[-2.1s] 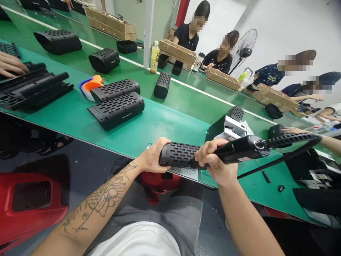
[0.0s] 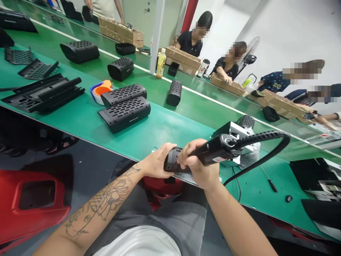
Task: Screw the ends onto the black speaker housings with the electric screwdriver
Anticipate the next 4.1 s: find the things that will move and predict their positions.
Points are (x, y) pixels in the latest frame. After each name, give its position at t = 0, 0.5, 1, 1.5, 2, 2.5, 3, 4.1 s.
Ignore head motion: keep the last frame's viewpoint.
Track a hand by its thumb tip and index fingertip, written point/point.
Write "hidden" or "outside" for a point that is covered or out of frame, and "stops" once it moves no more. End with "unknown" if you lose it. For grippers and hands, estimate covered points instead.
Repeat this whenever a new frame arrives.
black electric screwdriver: (210, 151) (275, 147) (283, 172) (339, 191) (288, 182) (264, 167) (260, 172) (272, 170)
black perforated speaker housing: (182, 161) (204, 109) (208, 109) stops
black perforated speaker housing: (174, 92) (174, 92) (181, 89) (181, 137) (186, 161) (185, 161) (185, 161) (190, 161)
left hand: (172, 173)/(178, 148) (196, 124)/(191, 107) (184, 101)/(172, 92) (162, 145)/(165, 126) (162, 168)/(170, 145) (162, 169)/(170, 145) (162, 169)/(170, 145) (171, 173)/(174, 144)
right hand: (191, 160)/(193, 154) (261, 135)/(260, 142) (303, 168)/(284, 163) outside/(314, 170) (319, 196)/(270, 168) (260, 168)/(244, 162) (247, 178)/(237, 170) (282, 174)/(251, 158)

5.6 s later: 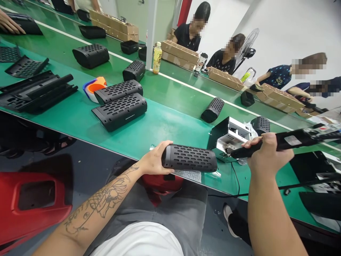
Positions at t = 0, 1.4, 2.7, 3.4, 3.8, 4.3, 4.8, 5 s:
black electric screwdriver: (272, 144) (206, 149) (294, 162) (258, 159) (257, 160) (258, 161) (271, 142) (287, 151)
black perforated speaker housing: (189, 159) (181, 157) (185, 154) (186, 154) (186, 155) (186, 155) (189, 159) (189, 159)
left hand: (172, 171)/(174, 143) (175, 173)/(175, 144) (188, 170)/(193, 143) (188, 167)/(193, 145) (188, 168)/(193, 144) (190, 170)/(193, 144) (192, 148)/(183, 145) (192, 149)/(180, 150)
right hand: (261, 132)/(262, 141) (178, 158)/(182, 154) (280, 151)/(273, 152) (243, 155)/(240, 156) (240, 158)/(238, 159) (243, 159)/(239, 157) (257, 130)/(258, 140) (269, 138)/(270, 144)

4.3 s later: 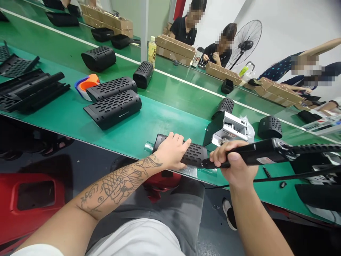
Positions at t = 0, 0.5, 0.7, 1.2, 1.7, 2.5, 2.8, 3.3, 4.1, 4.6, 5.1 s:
black electric screwdriver: (248, 154) (264, 136) (278, 144) (235, 149) (230, 152) (264, 137) (253, 152) (196, 143) (201, 145) (259, 131) (264, 135)
black perforated speaker housing: (182, 151) (185, 155) (184, 155) (181, 155) (179, 155) (183, 155) (180, 157) (172, 158) (171, 159) (181, 156) (191, 94)
left hand: (185, 167)/(188, 141) (187, 145)/(178, 141) (187, 146)/(175, 147) (188, 146)/(176, 147) (188, 146)/(177, 148) (188, 145)/(176, 148) (188, 145)/(177, 147) (182, 154)/(176, 155) (181, 158)/(176, 154) (168, 169)/(177, 147) (186, 110)/(180, 96)
right hand: (232, 152)/(230, 151) (250, 125)/(252, 134) (261, 131)/(262, 138) (214, 144)/(215, 145) (204, 152)/(207, 154) (255, 126)/(255, 135) (240, 143)/(232, 140) (171, 144)/(180, 143) (167, 153)/(178, 152) (236, 121)/(237, 125) (250, 126)/(253, 133)

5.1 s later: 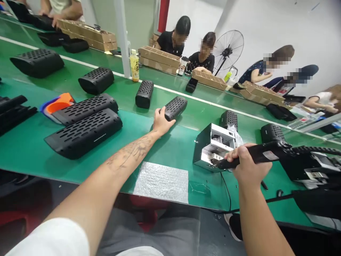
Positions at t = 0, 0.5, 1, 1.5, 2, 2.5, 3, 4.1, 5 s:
black electric screwdriver: (253, 155) (270, 185) (312, 250) (263, 213) (248, 209) (272, 161) (278, 183) (212, 202) (254, 222)
black perforated speaker housing: (144, 93) (149, 92) (165, 167) (166, 186) (166, 185) (166, 184) (166, 184) (161, 184) (164, 184)
left hand: (173, 123)/(166, 108) (154, 104)/(138, 95) (143, 180)/(145, 151) (143, 195)/(152, 161) (143, 195)/(152, 161) (145, 195)/(150, 160) (148, 197)/(150, 159) stops
right hand: (238, 145)/(241, 151) (268, 179)/(274, 177) (329, 253)/(306, 224) (242, 205)/(239, 195) (217, 204)/(224, 201) (252, 147)/(254, 155) (257, 168)/(252, 173) (176, 206)/(187, 200) (239, 207)/(230, 192)

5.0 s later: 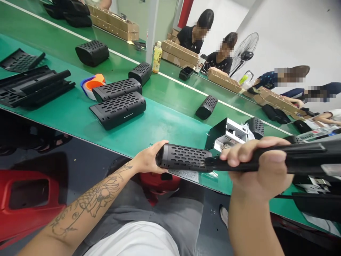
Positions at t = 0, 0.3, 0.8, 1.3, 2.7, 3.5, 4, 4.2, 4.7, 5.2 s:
black electric screwdriver: (277, 159) (229, 152) (233, 164) (233, 165) (206, 147) (287, 150) (272, 147) (285, 165) (258, 160) (256, 162)
black perforated speaker housing: (184, 158) (180, 157) (180, 158) (179, 159) (176, 158) (180, 161) (183, 154) stops
left hand: (165, 171)/(169, 142) (167, 172)/(170, 141) (172, 171)/(175, 169) (171, 172)/(177, 158) (167, 170)/(173, 145) (177, 212)/(188, 201) (189, 171)/(193, 146) stops
right hand: (269, 147)/(257, 148) (204, 152)/(205, 145) (218, 164)/(213, 156) (208, 164)/(207, 155) (175, 160)/(186, 156) (272, 134)/(266, 140) (263, 137)/(258, 143) (284, 159)/(267, 155) (241, 156)/(239, 156) (234, 160)/(235, 160)

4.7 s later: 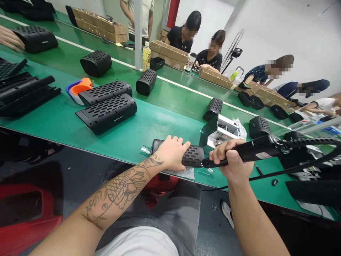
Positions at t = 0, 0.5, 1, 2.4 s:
black electric screwdriver: (244, 153) (243, 155) (253, 137) (219, 149)
left hand: (185, 169)/(188, 144) (186, 169)/(187, 144) (189, 154)/(182, 142) (186, 152)/(174, 151)
right hand: (228, 150)/(227, 150) (222, 155)/(224, 155) (240, 124)/(243, 132) (190, 158)/(198, 154)

